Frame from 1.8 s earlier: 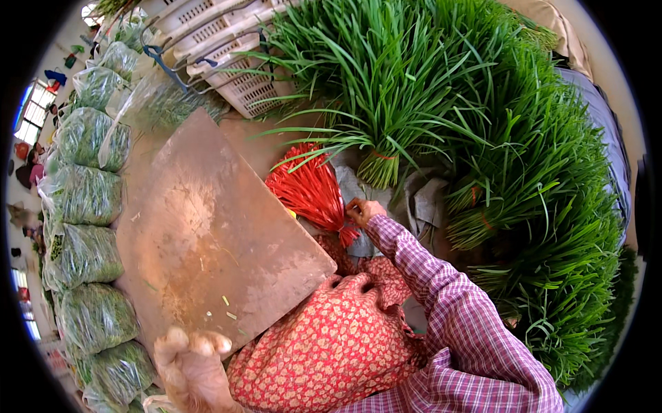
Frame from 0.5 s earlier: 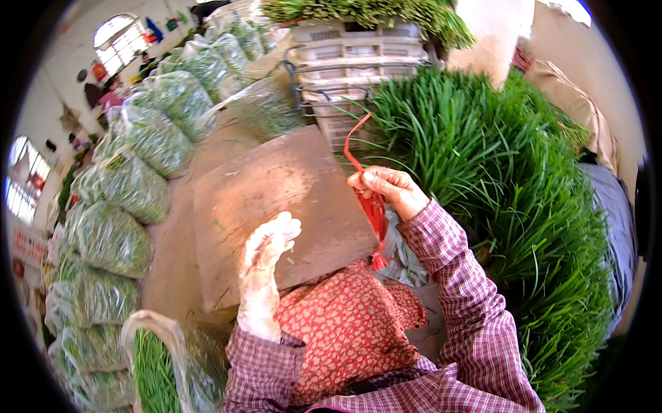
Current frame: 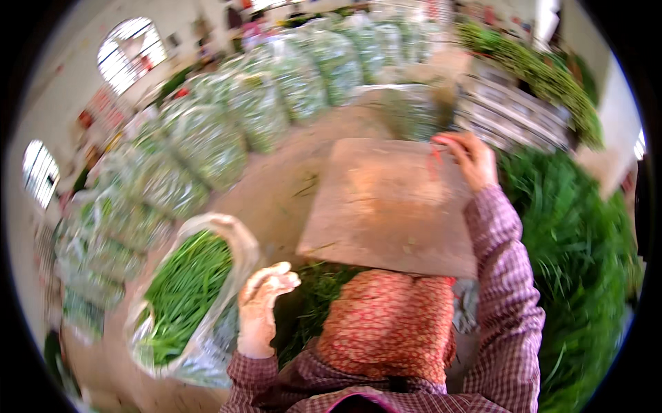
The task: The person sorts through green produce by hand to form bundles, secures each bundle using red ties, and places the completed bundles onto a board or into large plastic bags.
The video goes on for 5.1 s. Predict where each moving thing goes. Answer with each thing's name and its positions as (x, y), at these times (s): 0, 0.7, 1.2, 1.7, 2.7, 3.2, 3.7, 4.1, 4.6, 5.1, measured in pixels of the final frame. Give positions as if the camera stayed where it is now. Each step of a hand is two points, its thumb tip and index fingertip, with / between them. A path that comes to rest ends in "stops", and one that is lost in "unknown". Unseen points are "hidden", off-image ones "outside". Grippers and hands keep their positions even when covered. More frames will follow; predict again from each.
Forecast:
red plastic tie: (435, 157) (394, 203) stops
large bunch of garlic chives: hidden hidden hidden hidden (158, 349) (168, 346) (179, 365) (170, 354) (165, 338) (167, 318)
left hand: (275, 280)/(285, 268) (201, 333)/(192, 324) (164, 352)/(133, 331) (135, 358)/(132, 356) (156, 374)/(153, 369) (159, 363)/(157, 359) (173, 383)/(159, 373) (163, 360)/(148, 350) (164, 334)/(143, 317) (172, 311)/(143, 286)
right hand: (450, 146)/(444, 140) (371, 215)/(348, 208) (187, 319)/(177, 317) (176, 346)/(159, 323) (144, 337)/(141, 331) (170, 365)/(145, 339) (204, 379)/(166, 354) (182, 359)/(159, 337) (181, 332)/(155, 304) (169, 330)/(158, 269)

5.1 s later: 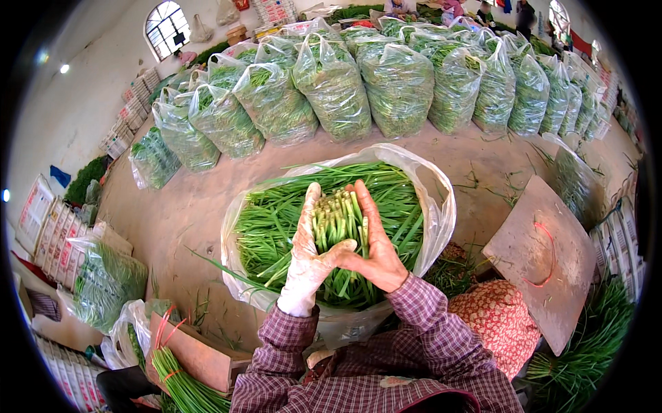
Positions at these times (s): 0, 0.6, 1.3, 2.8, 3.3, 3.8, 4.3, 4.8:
large bunch of garlic chives: (346, 248) (391, 238) (418, 237) (476, 257) (403, 257) (406, 270) (407, 256) (422, 242)
left hand: (355, 242)/(315, 188) (409, 250)/(369, 182) (384, 272)/(371, 207) (426, 249)/(445, 248) (376, 290)/(396, 286) (389, 290)/(405, 289) (392, 298)/(398, 298) (375, 298)/(372, 263)
right hand: (331, 261)/(359, 184) (384, 201)/(395, 167) (449, 180)/(451, 153) (546, 166)/(532, 135) (467, 190)/(446, 192) (416, 267)/(425, 257) (429, 274)/(430, 252) (456, 233)/(479, 197)

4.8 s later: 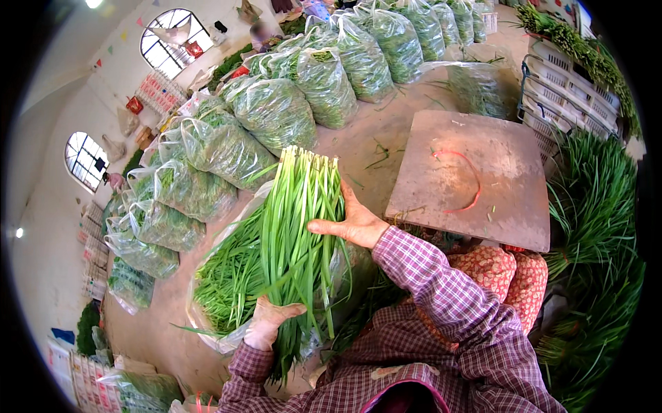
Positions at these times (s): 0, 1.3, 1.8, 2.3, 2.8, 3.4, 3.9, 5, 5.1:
large bunch of garlic chives: (297, 248) (274, 250) (277, 245) (278, 239) (275, 236) (276, 231) (261, 242) (252, 261) (256, 262)
small handful of loose chives: hidden (375, 217) (401, 214) (359, 217) (383, 207) (354, 218) (403, 199) (227, 224) (235, 218)
left hand: (301, 308)/(288, 282) (255, 317)/(257, 290) (259, 316)/(256, 275) (261, 306)/(256, 276) (258, 300)/(253, 278) (259, 290)/(250, 265) (234, 274)/(223, 246) (217, 279)/(224, 249) (219, 277)/(230, 248)
right hand: (313, 225)/(344, 176) (358, 215)/(365, 182) (390, 187)/(383, 195) (342, 203)/(344, 194) (362, 191)/(355, 199) (330, 201)/(338, 217) (385, 180)/(381, 190) (356, 259)/(353, 224) (339, 242)/(340, 207)

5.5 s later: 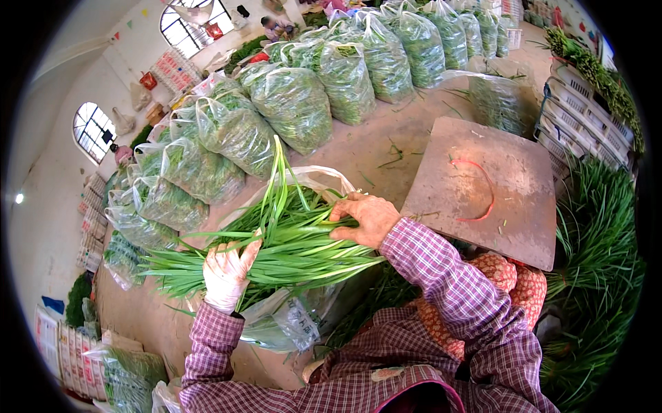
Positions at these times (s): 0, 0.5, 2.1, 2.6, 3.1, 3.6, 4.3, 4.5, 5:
large bunch of garlic chives: (274, 258) (275, 258) (292, 269) (263, 264) (271, 265) stops
small handful of loose chives: (274, 196) (260, 200) hidden hidden hidden hidden hidden hidden hidden
left hand: (236, 261)/(256, 237) (229, 267)/(245, 245) (252, 264)/(265, 250) (223, 267)/(236, 250) (233, 265)/(246, 252) (229, 265)/(248, 245) (228, 269)/(243, 253) (230, 267)/(244, 251) (237, 262)/(243, 249)
right hand: (333, 237)/(337, 217) (386, 206)/(384, 197) (372, 210)/(363, 200) (398, 219)/(403, 209) (354, 221)/(355, 217) (354, 226)/(349, 208) (348, 225)/(353, 223) (346, 219)/(347, 220) (353, 213)/(348, 215)

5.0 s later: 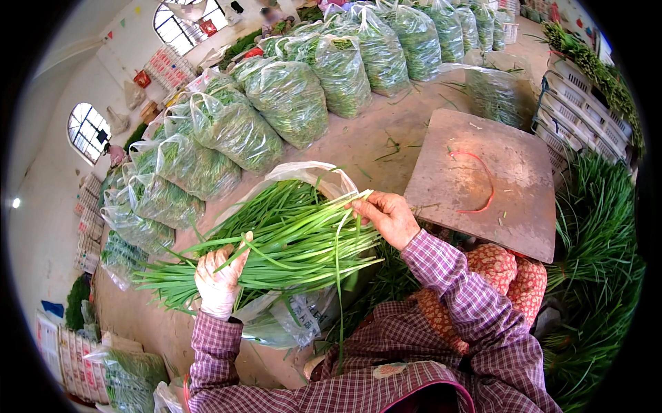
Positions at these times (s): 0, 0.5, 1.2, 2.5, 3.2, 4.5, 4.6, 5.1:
large bunch of garlic chives: (269, 255) (267, 255) (270, 255) (278, 207) (264, 226) (293, 237) (295, 238) (269, 237)
single chive stalk: (338, 248) (335, 263) (397, 231) (416, 199) (433, 193) (413, 212) (421, 201) (442, 211)
left hand: (236, 257)/(242, 243) (228, 263)/(237, 247) (222, 261)/(239, 234) (271, 283)/(262, 249) (251, 295)/(247, 271) (273, 295)/(270, 272) (274, 297)/(271, 272) (253, 298)/(251, 280)
right hand: (355, 205)/(350, 207) (400, 205)/(403, 197) (451, 149)/(436, 156) (346, 184)/(364, 170) (378, 180)/(385, 168) (355, 195)/(347, 188) (374, 178)/(367, 169) (398, 207)/(400, 189)

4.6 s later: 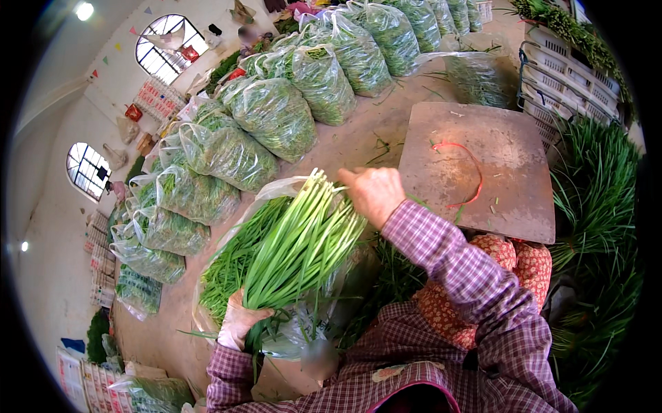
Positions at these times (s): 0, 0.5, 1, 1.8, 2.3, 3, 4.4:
large bunch of garlic chives: (288, 254) (264, 256) (266, 252) (268, 248) (265, 250) (252, 266) (404, 219)
single chive stalk: (403, 201) (428, 208) (378, 213) (389, 213) (390, 214) (394, 217) (462, 254)
left hand: (274, 312)/(269, 289) (256, 315)/(252, 299) (261, 312)/(257, 293) (261, 313)/(257, 293) (260, 316)/(253, 293) (240, 323)/(233, 298) (428, 287)/(417, 264)
right hand: (353, 186)/(345, 178) (382, 211)/(382, 193) (322, 234)/(318, 225) (334, 236)/(325, 222) (334, 232)/(328, 219) (358, 201)/(352, 202) (433, 131)/(412, 136)

